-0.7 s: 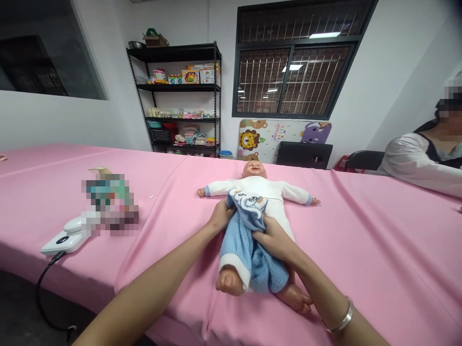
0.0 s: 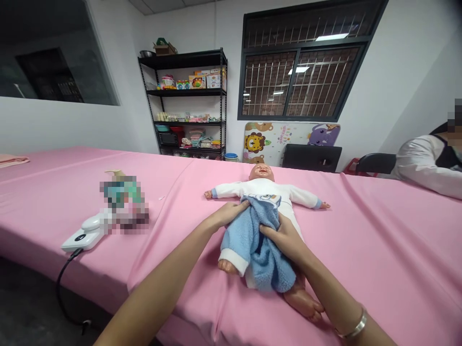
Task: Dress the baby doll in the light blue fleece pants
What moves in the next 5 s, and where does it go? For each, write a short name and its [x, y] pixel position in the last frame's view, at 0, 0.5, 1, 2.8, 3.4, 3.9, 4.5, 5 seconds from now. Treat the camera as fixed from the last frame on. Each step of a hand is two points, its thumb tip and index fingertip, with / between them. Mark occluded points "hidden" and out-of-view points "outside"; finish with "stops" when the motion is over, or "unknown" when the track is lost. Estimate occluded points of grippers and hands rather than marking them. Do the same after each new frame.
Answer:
light blue fleece pants: [256, 245] [266, 234] [273, 230] [264, 264] [281, 254] [265, 233] [273, 237] [269, 230]
baby doll in white top with blue cuffs: [266, 219] [267, 218] [267, 218] [265, 212] [268, 213] [266, 210] stops
left hand: [251, 202]/[250, 214] [257, 214]/[259, 205] [253, 220]/[253, 208] [272, 240]/[286, 243] [285, 220]/[291, 220] [270, 198]/[273, 200] [277, 205]/[276, 210] [278, 199]/[276, 200]
right hand: [259, 226]/[257, 211] [278, 206]/[275, 205] [303, 197]/[302, 200] unknown

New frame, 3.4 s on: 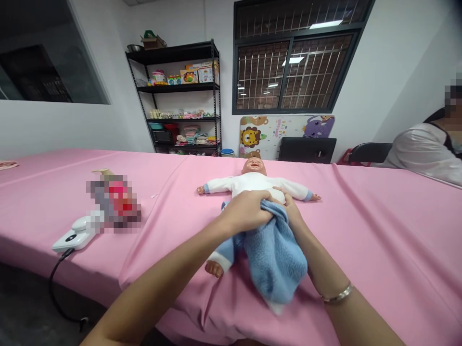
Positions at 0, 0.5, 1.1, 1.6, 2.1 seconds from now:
light blue fleece pants: [266, 245] [253, 226] [262, 230] [259, 223] [254, 221]
left hand: [268, 212]/[274, 212] [258, 192]/[262, 194] [265, 199]/[265, 203] [267, 193]/[266, 194] unknown
right hand: [265, 199]/[274, 188] [271, 209]/[261, 203] [273, 200]/[269, 200] unknown

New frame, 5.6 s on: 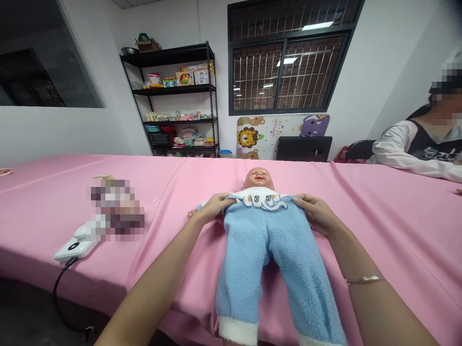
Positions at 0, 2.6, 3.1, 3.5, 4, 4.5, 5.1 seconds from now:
light blue fleece pants: [269, 245] [266, 256] [267, 255] [268, 255] [269, 254] [270, 251] [270, 258]
left hand: [237, 202]/[238, 202] [245, 216]/[251, 214] [222, 190]/[223, 187] [204, 185]/[204, 186] [200, 195]/[196, 190] [196, 199]/[198, 187] [317, 228]/[318, 232]
right hand: [293, 200]/[296, 202] [227, 186]/[239, 188] [241, 179]/[247, 178] [237, 180]/[241, 185] [261, 192]/[267, 193] [285, 206]/[284, 208] [299, 213]/[292, 206]

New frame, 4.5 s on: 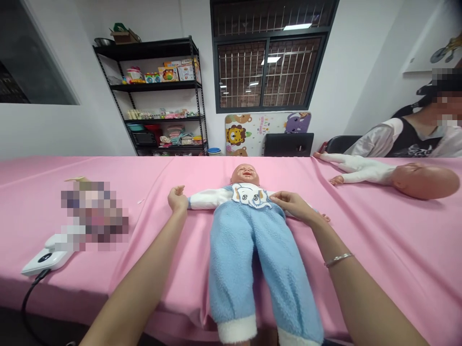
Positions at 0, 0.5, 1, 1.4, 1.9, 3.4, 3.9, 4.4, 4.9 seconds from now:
left hand: [182, 199]/[184, 187] [297, 219]/[298, 223] [271, 201]/[275, 193] [273, 202]/[281, 190] [276, 204]/[281, 191] [272, 218]/[268, 198] [255, 185]/[249, 170] [236, 198]/[225, 210] [243, 194]/[240, 199]
right hand: [269, 201]/[268, 203] [281, 207]/[276, 200] [278, 199]/[279, 191] [299, 217]/[298, 205] [297, 190]/[326, 177] [265, 180]/[270, 186] [273, 202]/[274, 193] [285, 203]/[280, 202] [276, 207]/[277, 210]

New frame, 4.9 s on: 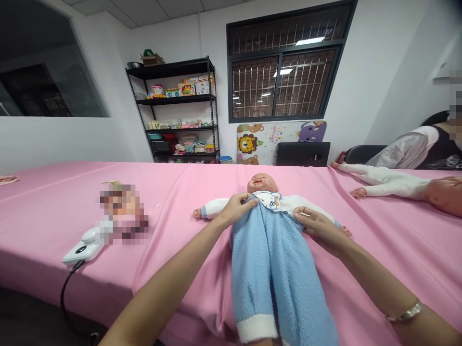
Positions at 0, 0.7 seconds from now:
light blue fleece pants: [270, 255] [275, 244]
baby doll in white top with blue cuffs: [269, 238] [271, 229]
left hand: [260, 200]/[256, 205] [237, 195]/[236, 195]

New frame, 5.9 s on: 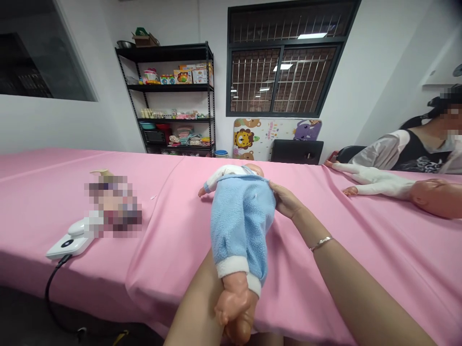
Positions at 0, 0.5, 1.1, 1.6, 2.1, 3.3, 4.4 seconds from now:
light blue fleece pants: [243, 219] [245, 224] [285, 241] [278, 240] [266, 238] [262, 233] [266, 222]
baby doll in white top with blue cuffs: [243, 211] [244, 214] [283, 231] [275, 227] [264, 224] [260, 219] [264, 212]
right hand: [266, 181]/[258, 185] [248, 166]/[254, 158] [272, 182]/[289, 170] [279, 186]/[293, 187] [270, 186]/[282, 190] [305, 195]/[319, 192] [281, 196]/[287, 201]

